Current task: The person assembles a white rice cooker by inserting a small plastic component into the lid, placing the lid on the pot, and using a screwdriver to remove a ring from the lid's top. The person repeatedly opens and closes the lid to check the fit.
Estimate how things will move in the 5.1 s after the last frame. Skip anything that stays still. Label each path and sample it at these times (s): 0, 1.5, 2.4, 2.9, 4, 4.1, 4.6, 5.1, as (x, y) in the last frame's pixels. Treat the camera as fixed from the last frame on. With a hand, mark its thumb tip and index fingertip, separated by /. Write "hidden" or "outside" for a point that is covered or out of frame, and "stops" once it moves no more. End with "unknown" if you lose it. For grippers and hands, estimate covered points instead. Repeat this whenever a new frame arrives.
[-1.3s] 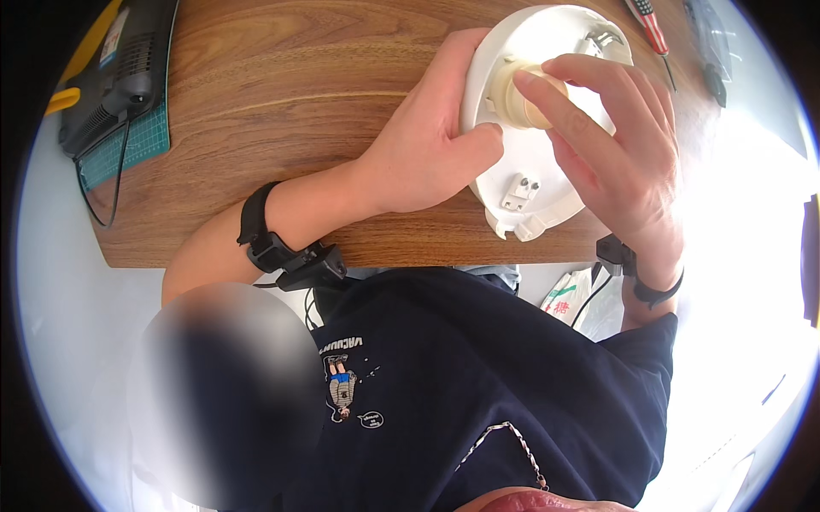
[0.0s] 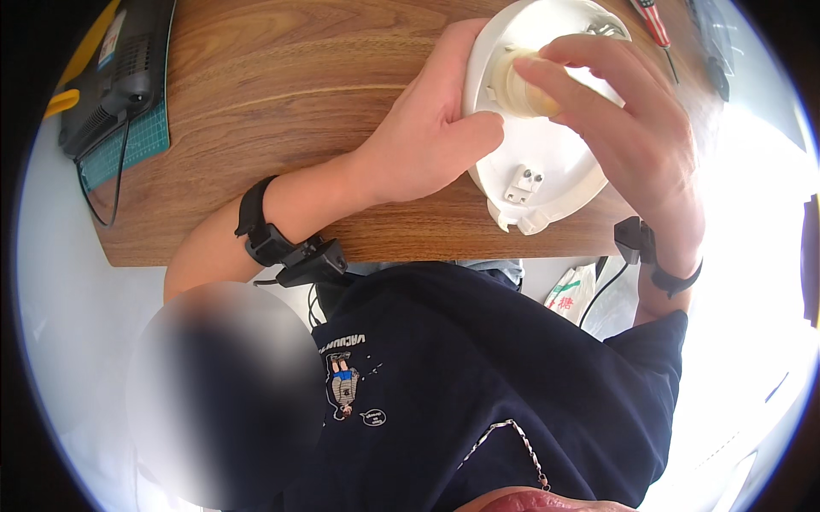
white rice cooker outer lid: (551, 115) (552, 114) (556, 117) (559, 119) (562, 115) (559, 112) (596, 95) (594, 57)
small cream plastic steam valve cup: (527, 84) (534, 89) (537, 95) (539, 100) (542, 103) (540, 102) (528, 103) (504, 44)
left hand: (495, 119)/(516, 34) (497, 124)/(519, 37) (499, 132)/(520, 40) (507, 146)/(518, 42) (497, 154)/(514, 41) (493, 153)/(511, 38) (528, 160)/(527, 48) (499, 56)/outside
right hand: (565, 107)/(525, 69) (547, 125)/(557, 70) (544, 132)/(569, 79) (530, 129)/(568, 97) (517, 123)/(569, 121) (512, 120)/(569, 130) (507, 137)/(569, 134) (669, 146)/(742, 151)

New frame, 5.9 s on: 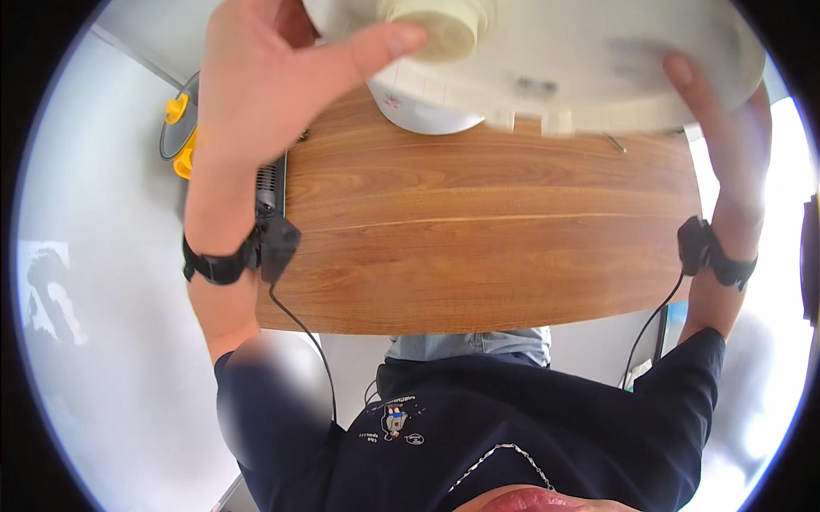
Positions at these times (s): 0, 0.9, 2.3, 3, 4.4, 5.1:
white rice cooker outer lid: (538, 51) outside (435, 20) (425, 20) (437, 17) (439, 23)
left hand: (401, 35)/outside outside (362, 1)/outside (366, 10)/outside (373, 10)/outside (369, 23)/outside
right hand: (663, 61)/(674, 15) outside outside (460, 59)/outside (467, 50)/outside (460, 49)/outside

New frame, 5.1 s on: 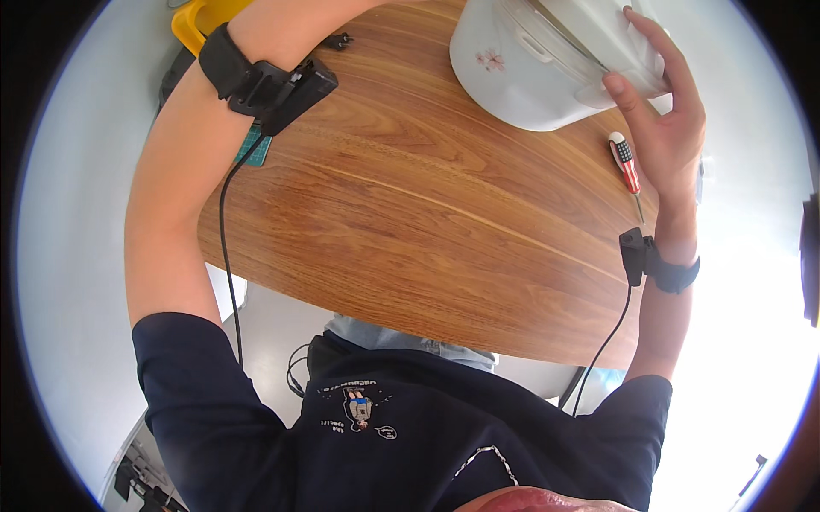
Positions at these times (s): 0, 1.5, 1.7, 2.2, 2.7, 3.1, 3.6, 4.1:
white rice cooker outer lid: (607, 33) (670, 16) (671, 16) (663, 13) (636, 9) (590, 11) (589, 19) (586, 20)
left hand: outside outside outside (549, 3)/outside outside outside outside outside
right hand: (607, 71)/(636, 16) (717, 63)/(713, 35) (718, 62)/(714, 30) (699, 60)/(700, 28) (650, 76)/(674, 30) (601, 93)/(634, 42) (594, 103)/(622, 44) (596, 102)/(620, 42)

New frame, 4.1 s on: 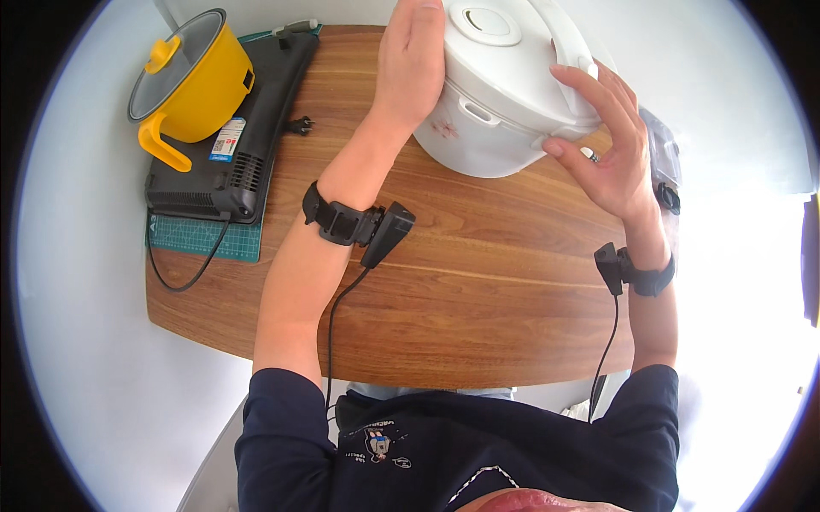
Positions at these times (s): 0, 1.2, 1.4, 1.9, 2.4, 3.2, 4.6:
white rice cooker outer lid: (519, 58) (509, 53) (512, 53) (525, 57) (526, 58) (502, 63) (525, 44)
left hand: outside outside outside (446, 4)/outside (447, 3)/outside (398, 3)/outside outside
right hand: (543, 141)/(553, 76) (529, 141)/(542, 66) (544, 152)/(544, 71) (574, 140)/(568, 78) (577, 165)/(619, 52) (602, 43)/(568, 15) (666, 37)/(593, 7)

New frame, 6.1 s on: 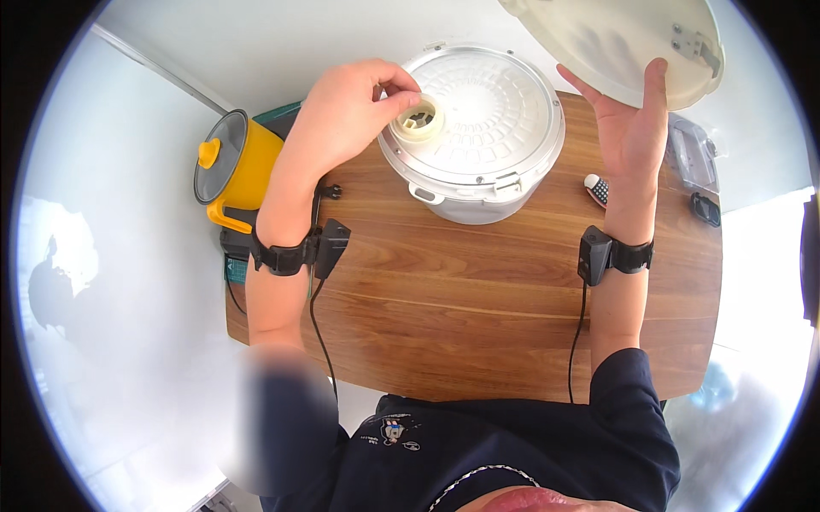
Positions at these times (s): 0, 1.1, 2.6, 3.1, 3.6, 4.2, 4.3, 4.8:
white rice cooker outer lid: (621, 38) (607, 39) (600, 37) (594, 36) (564, 20) (553, 12) (552, 11) (546, 9)
small cream plastic steam valve cup: (418, 120) (411, 113) (410, 116) (410, 112) (410, 112) (405, 96) (404, 94) (394, 85)
rice cooker inner lid with metal plate: (471, 118) (471, 118) (471, 118) (471, 118) (459, 109) (453, 92) (454, 92) (448, 82)
left hand: (413, 99)/(409, 94) (412, 130)/(407, 97) (407, 124)/(398, 100) (416, 175)/(412, 138) (419, 177)/(415, 161) (409, 147)/(408, 136) (414, 146)/(407, 131) (402, 145)/(396, 104)
right hand: (659, 58)/(628, 31) (642, 41)/(616, 25) (638, 40)/(614, 26) (634, 41)/(613, 26) (616, 40)/(590, 24) (606, 37)/(585, 25) (606, 38)/(584, 26) (599, 38)/(581, 26)

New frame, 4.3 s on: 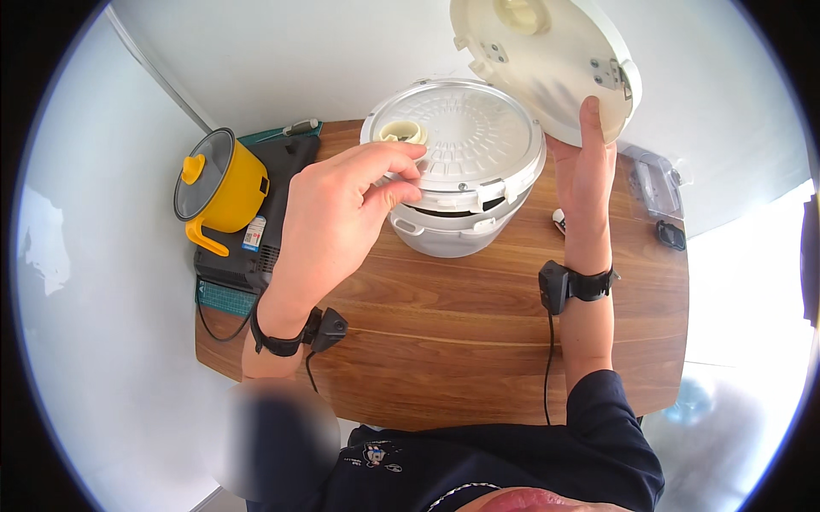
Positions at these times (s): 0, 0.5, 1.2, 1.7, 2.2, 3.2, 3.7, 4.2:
white rice cooker outer lid: (547, 63) (542, 61) (479, 35) (439, 47) (455, 56) (449, 85) (454, 92) (455, 98)
small cream plastic steam valve cup: (402, 134) (395, 124) (403, 117) (406, 96) (406, 100) hidden hidden hidden
rice cooker inner lid with metal plate: (454, 138) (452, 128) (456, 124) (460, 109) (460, 113) (460, 137) (466, 134) (463, 144)
left hand: (411, 188)/(407, 173) (399, 186)/(403, 147) (384, 121)/(332, 89) (385, 105)/(327, 52) (395, 119)/(338, 50) (384, 115)/(342, 54) (382, 110)/(374, 65) (391, 116)/(374, 74)
right hand: (596, 96)/(573, 78) (590, 96)/(571, 78) (541, 47)/(529, 35) (525, 52)/(521, 54) (548, 56)/(545, 48) (591, 110)/(525, 55) (624, 123)/(548, 61) (552, 138)/(556, 64)

